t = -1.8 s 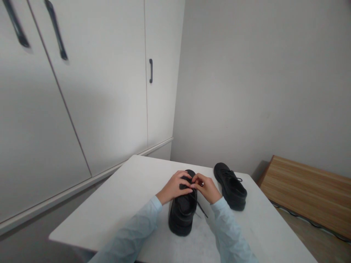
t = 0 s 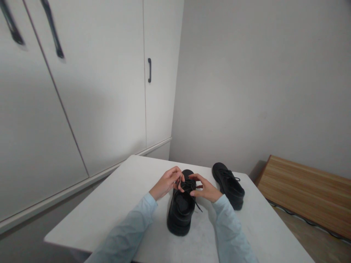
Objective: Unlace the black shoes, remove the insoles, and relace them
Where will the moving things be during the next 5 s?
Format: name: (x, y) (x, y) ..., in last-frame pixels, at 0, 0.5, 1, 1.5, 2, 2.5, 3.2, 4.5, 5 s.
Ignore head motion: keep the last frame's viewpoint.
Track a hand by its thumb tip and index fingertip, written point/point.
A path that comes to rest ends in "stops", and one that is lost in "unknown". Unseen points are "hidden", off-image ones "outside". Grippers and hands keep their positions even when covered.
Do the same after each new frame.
left hand: (181, 173)/(181, 177) (183, 176)/(180, 181) (183, 181)/(178, 186) (182, 180)/(180, 186) (183, 178)/(182, 178) (182, 177)/(180, 180) (184, 178)/(183, 177) (186, 177)/(184, 178) (183, 177)/(181, 175)
right hand: (190, 195)/(189, 178) (190, 194)/(189, 177) (189, 194)/(190, 179) (192, 179)/(192, 179) (190, 179)/(193, 181) (193, 180)/(195, 183) (193, 179)/(194, 180) (191, 176)/(194, 177) (192, 180)/(197, 178)

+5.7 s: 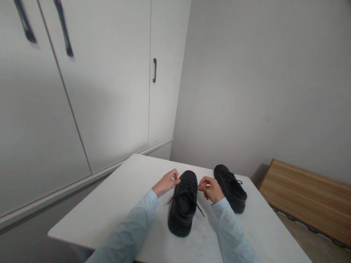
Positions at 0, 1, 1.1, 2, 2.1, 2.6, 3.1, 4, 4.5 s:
left hand: (180, 182)/(177, 179) (183, 179)/(185, 176) (183, 179)/(185, 176) (185, 181)/(183, 183) (185, 180)/(182, 182) (189, 181)/(188, 182) (189, 182)/(186, 183) (181, 182)/(177, 184) (179, 187)/(175, 187)
right hand: (197, 186)/(201, 186) (197, 180)/(196, 182) (197, 179)/(196, 181) (196, 181)/(199, 185) (198, 181)/(201, 185) (195, 177)/(197, 184) (191, 181)/(196, 187) (200, 187)/(205, 191) (200, 190)/(204, 193)

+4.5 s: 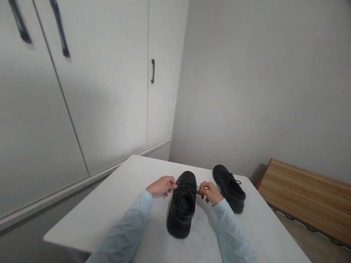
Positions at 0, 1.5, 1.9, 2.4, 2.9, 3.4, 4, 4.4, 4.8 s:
left hand: (178, 188)/(174, 188) (180, 182)/(177, 183) (187, 186)/(187, 184) (188, 184)/(187, 184) (180, 170)/(178, 173) (188, 180)/(185, 180) (190, 184)/(186, 181) (191, 186)/(186, 184) (190, 184)/(188, 185)
right hand: (199, 191)/(203, 194) (183, 191)/(183, 191) (187, 185)/(189, 189) (192, 181)/(193, 182) (209, 173)/(207, 177) (196, 180)/(201, 182) (189, 185)/(189, 182) (190, 185)/(191, 184) (194, 181)/(195, 181)

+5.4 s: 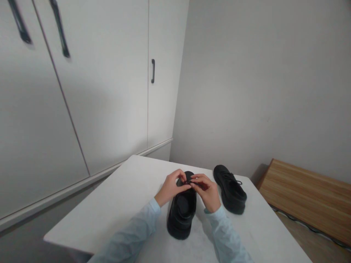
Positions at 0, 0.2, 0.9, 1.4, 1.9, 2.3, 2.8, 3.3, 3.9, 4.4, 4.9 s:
left hand: (190, 186)/(186, 182) (187, 184)/(188, 178) (186, 180)/(188, 180) (182, 173)/(181, 177) (180, 170)/(176, 175) (177, 167)/(174, 172) (174, 166)/(170, 172) (170, 170)/(167, 173) (186, 184)/(184, 184) (186, 189)/(182, 188) (186, 188)/(182, 188)
right hand: (191, 185)/(191, 183) (191, 185)/(189, 182) (198, 179)/(196, 180) (205, 175)/(201, 178) (205, 175)/(202, 180) (203, 176)/(203, 183) (203, 181)/(205, 188) (203, 184)/(207, 191) (212, 172)/(205, 184) (191, 195)/(196, 196) (195, 194)/(189, 198)

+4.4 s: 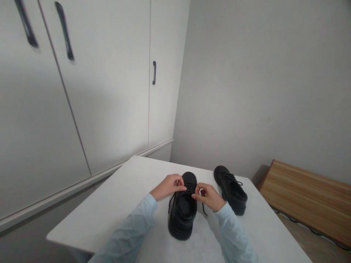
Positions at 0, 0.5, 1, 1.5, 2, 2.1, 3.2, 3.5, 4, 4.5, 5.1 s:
left hand: (187, 189)/(183, 188) (187, 189)/(183, 189) (181, 192)/(184, 187) (181, 182)/(183, 189) (185, 183)/(189, 182) (187, 184)/(189, 183) (190, 188)/(188, 188) (188, 188)/(188, 188) (188, 187)/(188, 187) (187, 187)/(187, 187) (181, 188)/(182, 189)
right hand: (192, 196)/(197, 196) (196, 195)/(190, 198) (192, 185)/(187, 183) (192, 186)/(187, 184) (191, 186)/(186, 186) (191, 186)/(187, 186) (191, 188)/(186, 188) (191, 189)/(189, 188) (191, 188)/(191, 189) (194, 188)/(195, 190) (197, 190)/(197, 192)

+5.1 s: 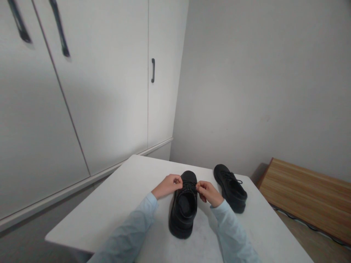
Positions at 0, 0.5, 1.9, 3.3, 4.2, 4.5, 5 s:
left hand: (181, 186)/(182, 188) (188, 184)/(184, 188) (184, 186)/(180, 189) (178, 183)/(178, 183) (177, 183)/(177, 184) (178, 183)/(178, 184) (175, 179)/(176, 179)
right hand: (197, 188)/(197, 191) (190, 189)/(196, 191) (196, 192)/(199, 195) (196, 182)/(197, 186) (174, 226)/(181, 217) (179, 222)/(177, 217) (187, 216)/(187, 217)

